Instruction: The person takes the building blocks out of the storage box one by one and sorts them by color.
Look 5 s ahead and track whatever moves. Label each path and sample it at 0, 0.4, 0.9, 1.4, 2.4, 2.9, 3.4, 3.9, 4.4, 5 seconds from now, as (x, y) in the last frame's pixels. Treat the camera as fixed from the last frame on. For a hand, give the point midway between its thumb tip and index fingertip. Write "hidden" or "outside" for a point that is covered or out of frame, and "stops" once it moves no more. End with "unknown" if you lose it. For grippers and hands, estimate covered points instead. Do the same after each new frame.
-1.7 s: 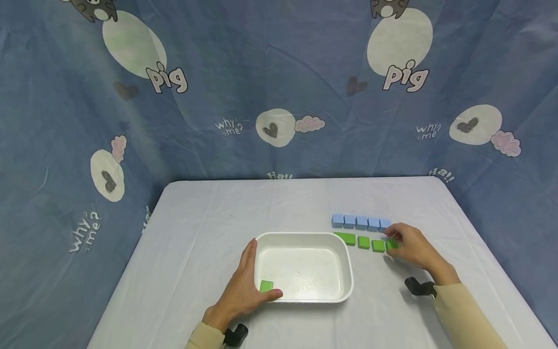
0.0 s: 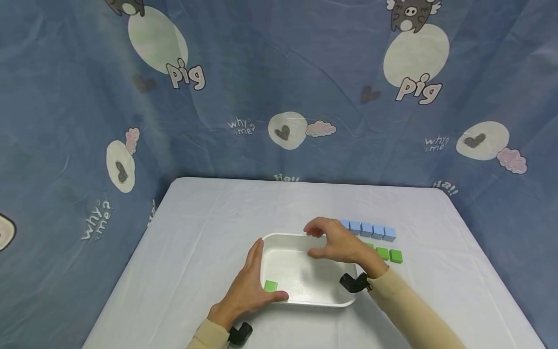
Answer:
green square block: (270, 286) (270, 286) (270, 286) (271, 286) (286, 263) (311, 242) (343, 232) (373, 235) (394, 236) (408, 241)
right hand: (298, 242) (276, 255) (264, 273) (258, 284) (276, 264) (299, 244) (330, 234) (361, 235) (382, 236) (396, 240)

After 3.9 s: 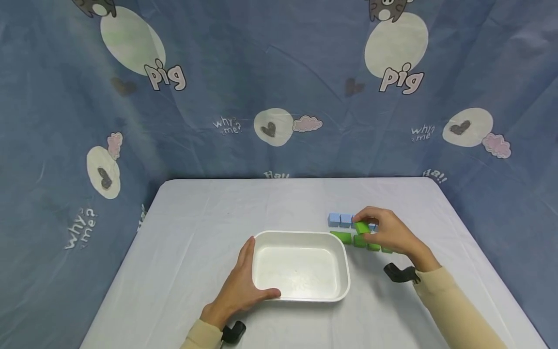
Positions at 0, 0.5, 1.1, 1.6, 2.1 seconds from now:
green square block: (362, 228) (383, 228) (398, 232) (401, 239) (401, 245)
right hand: (349, 229) (370, 228) (384, 232) (387, 239) (388, 245)

